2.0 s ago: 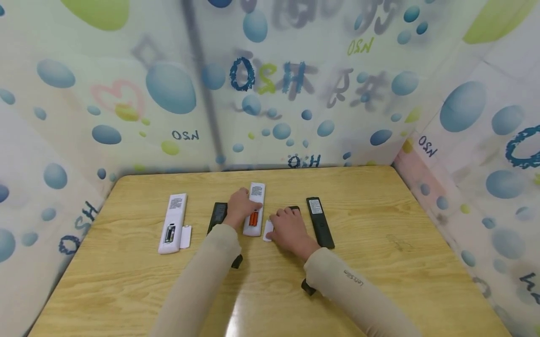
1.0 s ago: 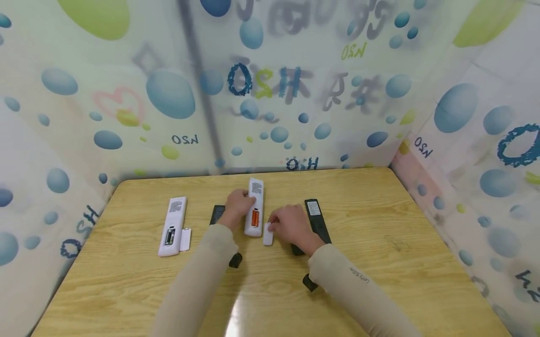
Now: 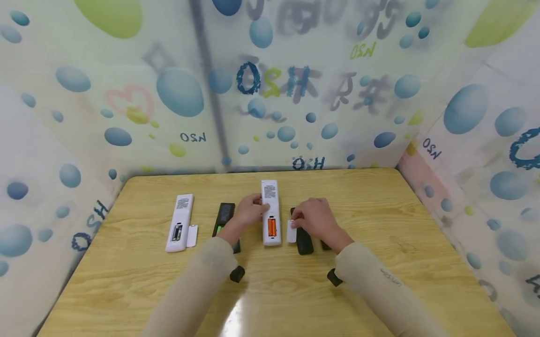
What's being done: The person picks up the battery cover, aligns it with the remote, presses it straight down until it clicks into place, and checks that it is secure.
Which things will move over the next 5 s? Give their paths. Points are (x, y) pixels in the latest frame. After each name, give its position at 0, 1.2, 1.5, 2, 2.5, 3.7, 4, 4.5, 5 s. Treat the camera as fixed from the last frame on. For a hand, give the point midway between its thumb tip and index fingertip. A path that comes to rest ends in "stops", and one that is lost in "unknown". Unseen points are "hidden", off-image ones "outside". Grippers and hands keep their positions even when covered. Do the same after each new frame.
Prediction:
white battery cover: (292, 231) (276, 227) (275, 225) (274, 227) (274, 230) stops
right hand: (287, 223) (270, 221) (268, 219) (268, 219) (269, 221) stops

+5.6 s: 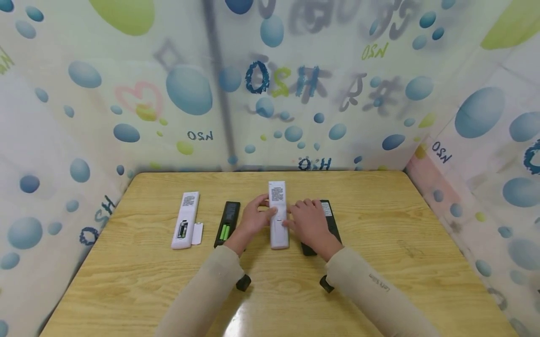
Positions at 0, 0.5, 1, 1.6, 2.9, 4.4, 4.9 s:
white remote with orange batteries: (278, 214) (279, 214) (279, 216) (279, 216) (279, 216) (284, 226) (284, 228)
white battery cover: (279, 231) (279, 231) (279, 232) (280, 233) (280, 233) (288, 243) (286, 244)
left hand: (270, 201) (271, 200) (271, 201) (271, 202) (271, 202) (276, 213) (275, 214)
right hand: (281, 218) (281, 218) (280, 220) (279, 224) (279, 222) (297, 220) (298, 221)

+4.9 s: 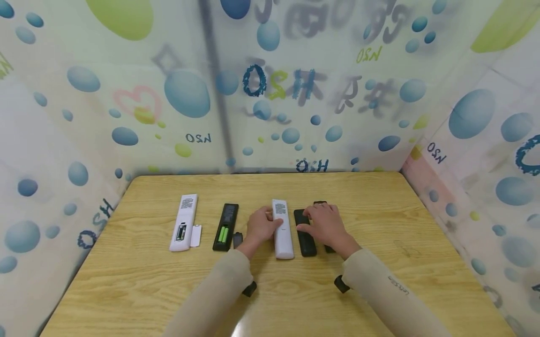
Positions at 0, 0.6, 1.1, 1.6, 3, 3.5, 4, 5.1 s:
black remote with green batteries: (225, 227) (225, 227) (225, 227) (225, 227) (226, 227) (226, 226) (227, 225) (245, 222)
black battery cover: (237, 240) (237, 240) (237, 240) (237, 240) (238, 243) (239, 245) (241, 246) (264, 234)
left hand: (273, 215) (271, 215) (258, 208) (224, 202) (223, 210) (224, 210) (224, 206) (238, 203)
right hand: (296, 222) (295, 223) (283, 224) (258, 231) (231, 241) (232, 243) (233, 242) (257, 227)

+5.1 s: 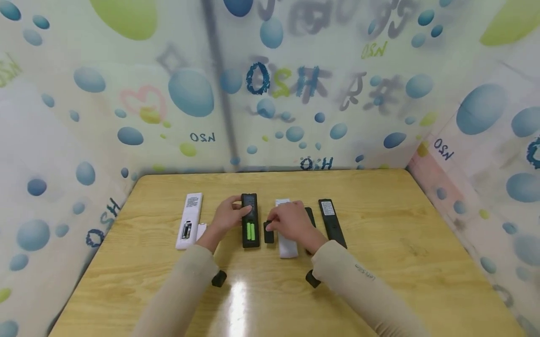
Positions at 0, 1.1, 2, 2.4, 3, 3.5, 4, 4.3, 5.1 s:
black remote with green batteries: (250, 220) (261, 220) stops
left hand: (243, 202) (255, 203) stops

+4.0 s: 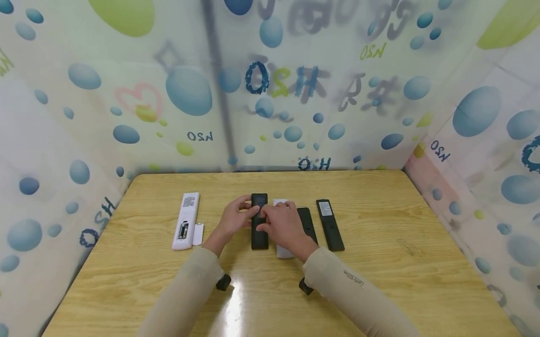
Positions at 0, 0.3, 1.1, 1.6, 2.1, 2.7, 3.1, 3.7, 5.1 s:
black remote with green batteries: (259, 222) (259, 222) (258, 221) (257, 222) (256, 221) (257, 220) (258, 221) (257, 227) (258, 236)
black battery cover: (260, 237) (260, 237) (259, 237) (259, 237) (259, 237) (259, 237) (259, 237) (258, 243) (257, 248)
left hand: (252, 202) (253, 202) (252, 202) (252, 202) (251, 201) (251, 202) (251, 202) (251, 208) (250, 215)
right hand: (256, 225) (261, 225) (259, 223) (259, 222) (258, 225) (259, 226) (258, 225) (261, 221) (268, 221)

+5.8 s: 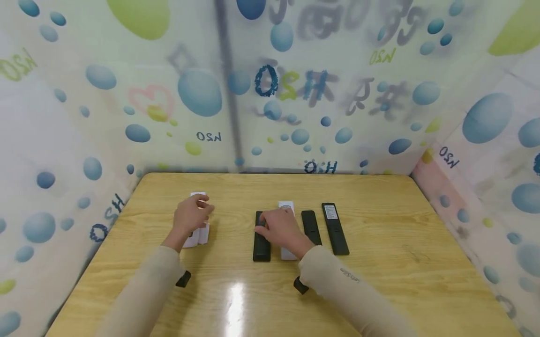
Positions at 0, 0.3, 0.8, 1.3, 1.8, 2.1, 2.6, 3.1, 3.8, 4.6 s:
white remote with black batteries: (193, 222) (193, 222) (193, 219) (192, 220) (192, 219) (192, 220) (193, 218) (204, 211) (229, 216) (237, 216)
white battery cover: (203, 235) (203, 235) (203, 235) (203, 232) (203, 234) (204, 237) (207, 239) (221, 230) (244, 226) (251, 226)
left hand: (206, 202) (183, 203) (183, 210) (187, 210) (187, 211) (187, 209) (186, 205) (196, 199) (221, 204) (228, 205)
right hand: (252, 225) (233, 228) (209, 231) (200, 231) (199, 233) (201, 237) (202, 232) (215, 224) (239, 220) (245, 220)

